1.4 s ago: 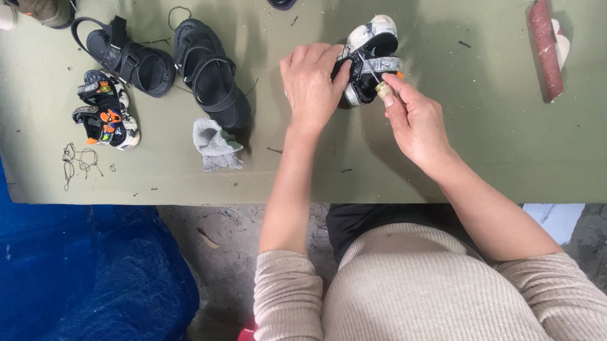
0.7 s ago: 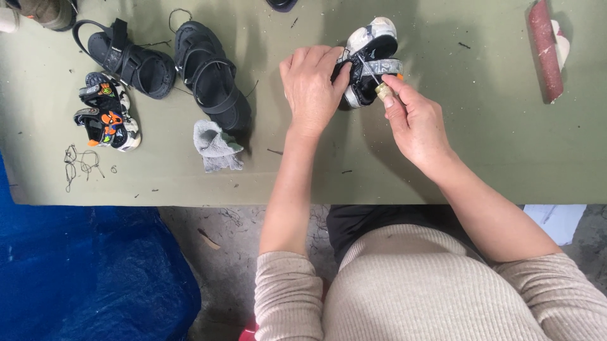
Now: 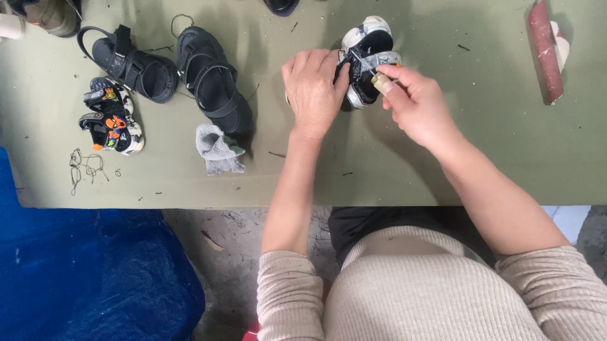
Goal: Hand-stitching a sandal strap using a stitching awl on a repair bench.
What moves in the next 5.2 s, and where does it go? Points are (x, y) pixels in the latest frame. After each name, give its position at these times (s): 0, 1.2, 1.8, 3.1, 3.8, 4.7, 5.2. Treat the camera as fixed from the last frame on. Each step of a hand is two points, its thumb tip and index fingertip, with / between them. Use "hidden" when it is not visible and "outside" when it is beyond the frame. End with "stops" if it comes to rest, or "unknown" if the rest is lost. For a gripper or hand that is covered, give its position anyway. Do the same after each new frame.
stitching awl with pale handle: (377, 79) (377, 75) (376, 76) (370, 79) (366, 87) stops
left hand: (343, 61)/(338, 56) (342, 61)/(335, 56) (343, 61)/(336, 56) (343, 64)/(337, 57) (343, 70)/(340, 55) (342, 65)/(351, 61) (343, 66)/(350, 63)
right hand: (381, 82)/(375, 71) (386, 78)/(372, 66) (386, 77)/(373, 67) (378, 88)/(371, 69) (372, 99)/(368, 79) (377, 96)/(373, 74) (372, 99)/(373, 76)

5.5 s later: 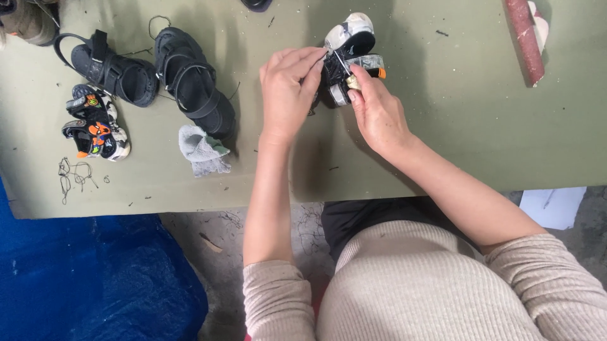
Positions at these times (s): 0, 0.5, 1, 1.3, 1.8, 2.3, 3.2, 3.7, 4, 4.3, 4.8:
black stitching thread: (326, 54) (343, 35) (323, 47) (320, 45) (317, 56) (320, 56) (315, 55) (314, 51) (315, 53) (312, 55) (322, 44)
left hand: (319, 64)/(327, 52) (326, 38)/(344, 42) (320, 35)/(324, 35) (319, 36)/(315, 33) (324, 71)/(316, 63) (318, 68)/(316, 62) (314, 66)/(313, 52) (310, 62)/(318, 47) (310, 57)/(315, 56) (294, 58)/(306, 66) (303, 41)/(319, 44)

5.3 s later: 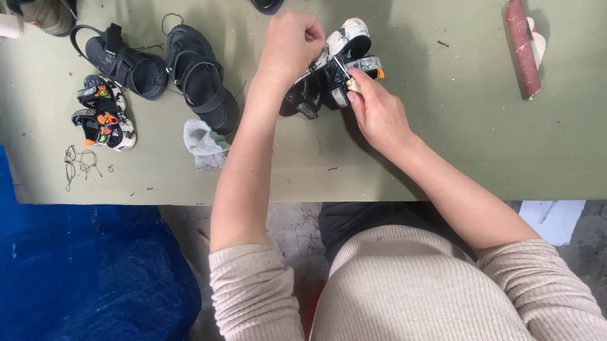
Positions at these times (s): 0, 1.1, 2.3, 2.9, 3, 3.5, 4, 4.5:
black stitching thread: (324, 47) (336, 43) (330, 54) (324, 46) (323, 49) (325, 54) stops
left hand: (307, 45)/(319, 48) (318, 41)/(331, 49) (310, 57)/(326, 63) (305, 38)/(319, 42) (301, 43)/(312, 49) (308, 60)/(322, 66) (326, 66)/(323, 67) (322, 69)/(319, 54)
right hand: (353, 95)/(353, 71) (352, 95)/(353, 70) (352, 93)/(353, 69) (354, 94)/(354, 70) (353, 94)/(355, 70) (355, 94)/(354, 69) (353, 97)/(356, 77) (350, 99)/(363, 85)

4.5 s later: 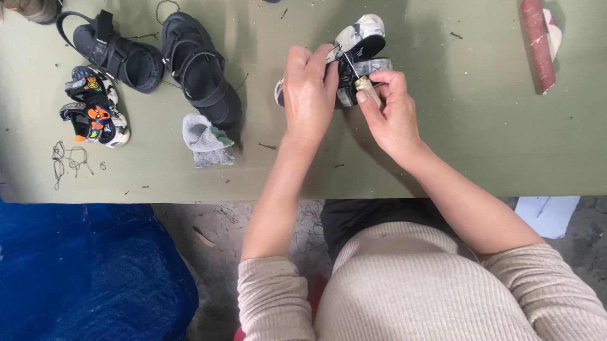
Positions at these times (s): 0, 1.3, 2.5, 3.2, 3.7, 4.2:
left hand: (331, 63)/(328, 47) (333, 56)/(329, 51) (333, 53)/(330, 58) stops
right hand: (361, 95)/(373, 80) (360, 72)/(359, 92) (363, 87)/(371, 89) (369, 81)/(370, 94) (366, 93)/(356, 89) (368, 100)/(366, 80)

